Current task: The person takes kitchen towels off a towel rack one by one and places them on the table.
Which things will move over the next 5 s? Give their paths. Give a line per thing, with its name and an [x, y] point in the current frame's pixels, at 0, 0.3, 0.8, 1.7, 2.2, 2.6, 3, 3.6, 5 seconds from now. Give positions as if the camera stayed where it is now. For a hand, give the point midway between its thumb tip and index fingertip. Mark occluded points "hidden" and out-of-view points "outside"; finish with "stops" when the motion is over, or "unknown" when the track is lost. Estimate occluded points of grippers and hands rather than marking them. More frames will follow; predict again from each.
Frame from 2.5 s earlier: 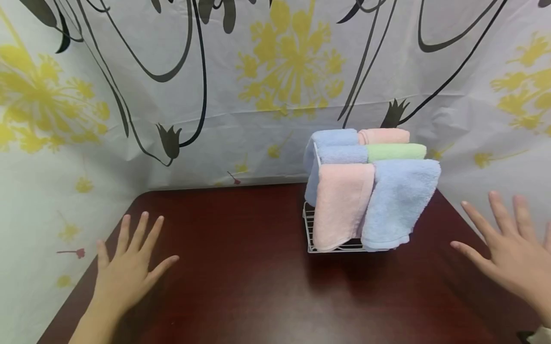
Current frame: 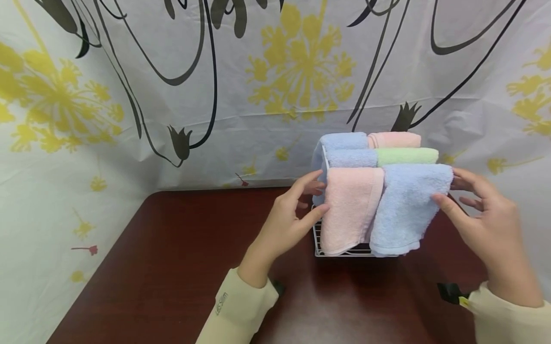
pink towel: [350, 207] [350, 207] [352, 207] [351, 204] [349, 201] [348, 196] [353, 190] [351, 171] [275, 148]
left hand: [330, 190] [338, 186] [347, 182] [350, 178] [350, 174] [350, 169] [353, 161] [334, 141] [244, 132]

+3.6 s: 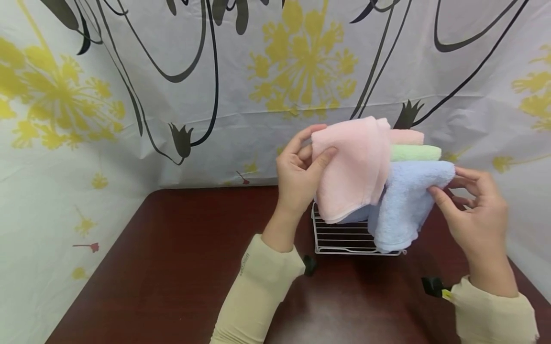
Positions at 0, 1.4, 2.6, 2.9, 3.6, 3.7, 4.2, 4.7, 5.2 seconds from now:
pink towel: [353, 168] [274, 145] [217, 186] [206, 198] [196, 216] [196, 217] stops
left hand: [336, 138] [246, 129] [198, 162] [188, 168] [191, 185] [191, 187] [195, 189] stops

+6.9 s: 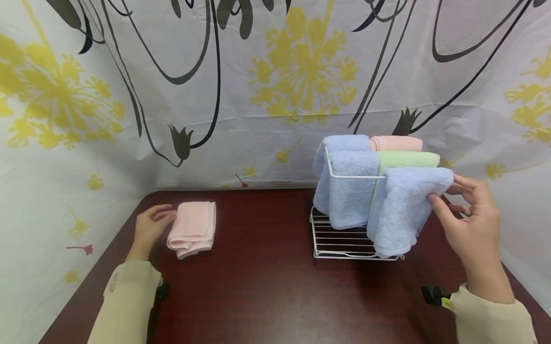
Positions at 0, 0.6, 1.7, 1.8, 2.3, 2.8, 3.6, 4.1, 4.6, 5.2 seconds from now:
light blue towel: [408, 209] [408, 209] [408, 209] [408, 209] [408, 209] [408, 209] [408, 209] [410, 208] [407, 207] [397, 207]
left hand: [178, 210] [181, 210] [258, 201] [267, 201] [310, 197] [351, 196] [395, 187] [411, 182] [410, 181] [395, 181]

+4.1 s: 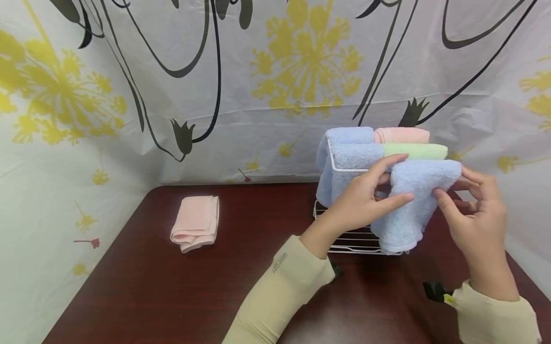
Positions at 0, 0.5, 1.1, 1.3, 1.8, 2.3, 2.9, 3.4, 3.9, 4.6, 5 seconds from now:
light blue towel: [415, 203] [412, 202] [402, 202] [399, 201] [386, 193] [376, 180] [368, 168] [354, 153] [337, 142] [304, 136] [284, 138]
left hand: [416, 176] [415, 175] [400, 175] [397, 175] [381, 165] [365, 156] [348, 146] [327, 136] [303, 129] [267, 130] [251, 130]

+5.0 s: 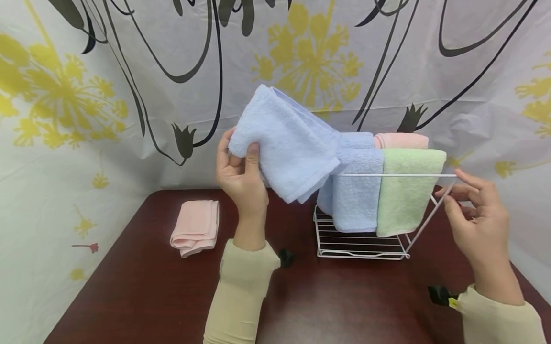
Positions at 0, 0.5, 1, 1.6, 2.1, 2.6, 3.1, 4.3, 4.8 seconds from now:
light blue towel: [286, 142] [272, 157] [256, 169] [253, 189] [242, 207] [236, 221] [232, 222] [235, 220] [236, 219]
left hand: [254, 134] [244, 143] [230, 151] [231, 166] [225, 181] [226, 191] [228, 194] [231, 195] [232, 194]

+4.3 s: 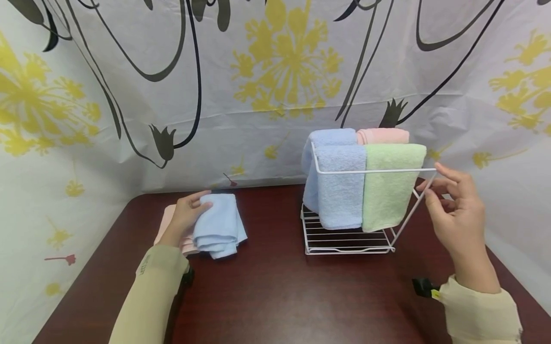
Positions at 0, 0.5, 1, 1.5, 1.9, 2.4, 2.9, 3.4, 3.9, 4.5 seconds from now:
left hand: [215, 196] [217, 196] [209, 199] [195, 203] [204, 194] [241, 185] [275, 161] [317, 146] [340, 149] [346, 153]

